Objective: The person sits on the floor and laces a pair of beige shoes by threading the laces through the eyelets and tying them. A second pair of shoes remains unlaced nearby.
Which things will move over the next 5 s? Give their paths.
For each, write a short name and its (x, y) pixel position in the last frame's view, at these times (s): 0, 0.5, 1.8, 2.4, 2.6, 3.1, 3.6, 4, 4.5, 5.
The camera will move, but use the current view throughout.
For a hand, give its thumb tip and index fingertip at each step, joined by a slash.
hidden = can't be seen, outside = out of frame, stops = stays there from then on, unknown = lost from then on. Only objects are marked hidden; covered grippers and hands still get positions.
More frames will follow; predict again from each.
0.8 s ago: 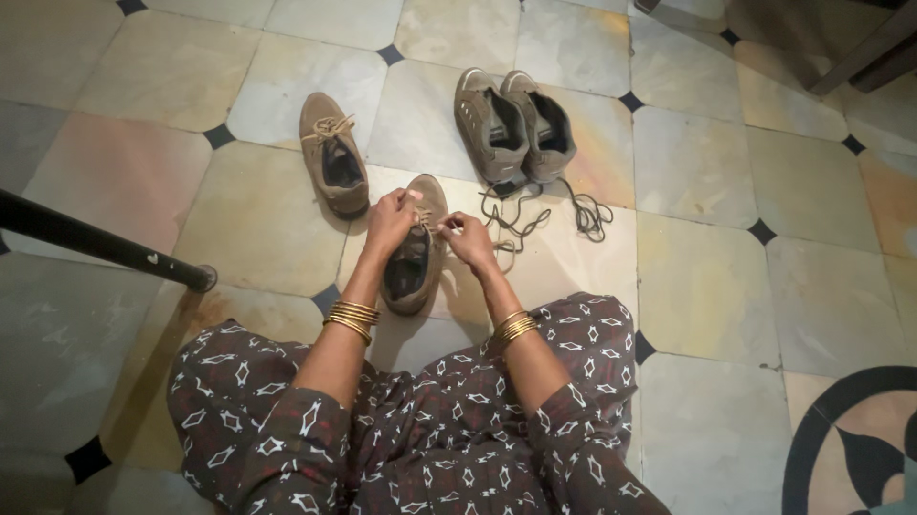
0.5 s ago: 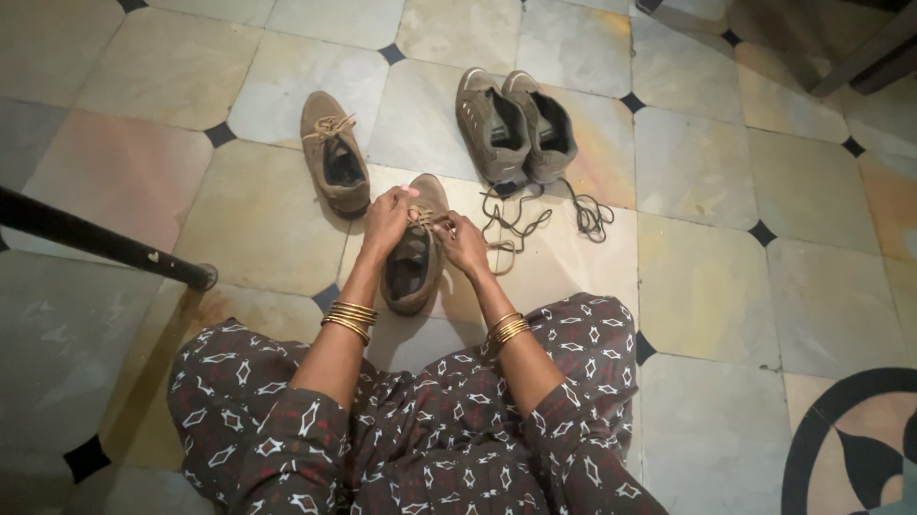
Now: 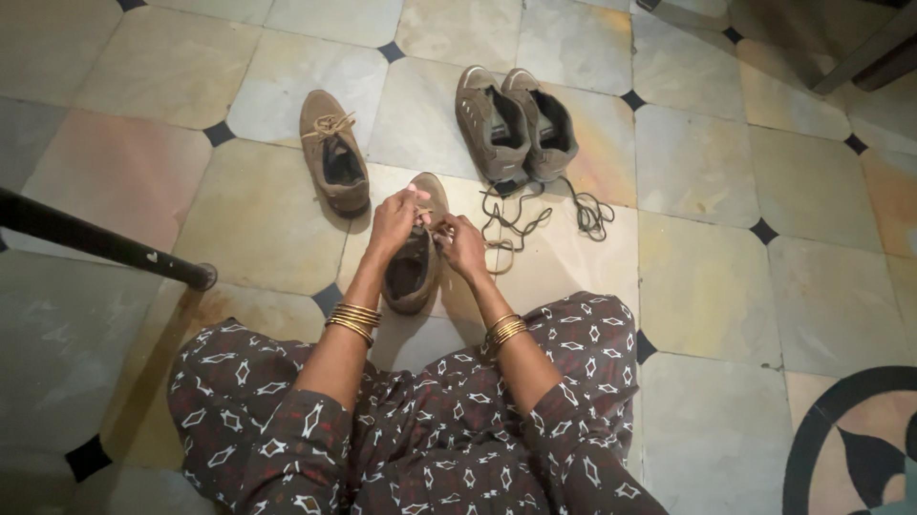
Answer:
beige shoelace: (437, 229) (441, 231) (455, 229) (450, 229) (445, 231) (440, 227) (449, 219) (463, 206) (458, 203) (441, 239)
left hand: (412, 186)/(427, 198) (408, 187)/(423, 197) (408, 226)/(408, 215) (402, 225)/(401, 216) (404, 227)/(398, 220) (408, 230)/(399, 224) (406, 233)/(397, 229) (404, 235)/(396, 229) (406, 234)/(396, 229) (401, 239)/(395, 229)
right hand: (435, 236)/(437, 225) (443, 233)/(445, 228) (489, 221)/(490, 213) (456, 237)/(449, 249) (450, 233)/(454, 245) (451, 216)/(453, 234) (486, 186)/(482, 188) (538, 146)/(525, 147) (577, 75)/(555, 77) (613, 26)/(599, 19)

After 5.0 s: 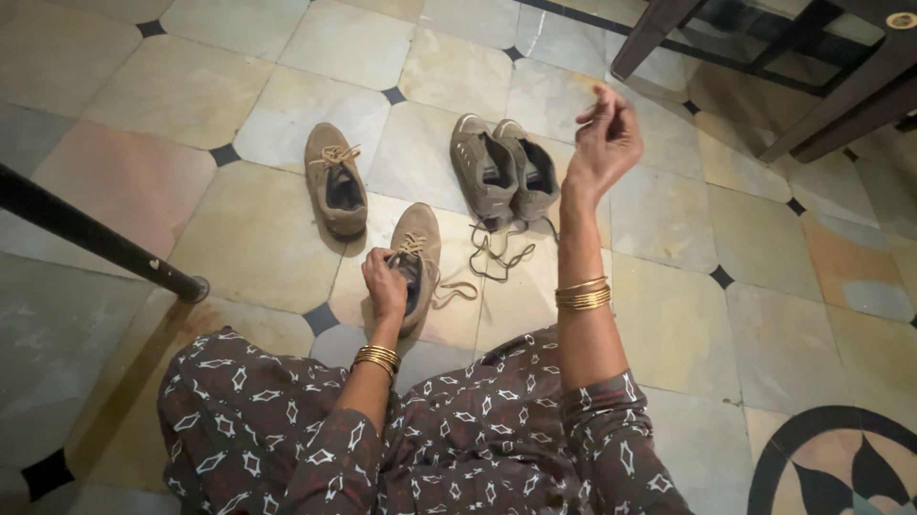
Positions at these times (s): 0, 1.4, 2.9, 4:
beige shoelace: (434, 266) (441, 237) (437, 254) (427, 246)
right hand: (610, 92)/(598, 85) (498, 194)/(497, 194) (448, 183)/(443, 178) (410, 256)/(413, 250)

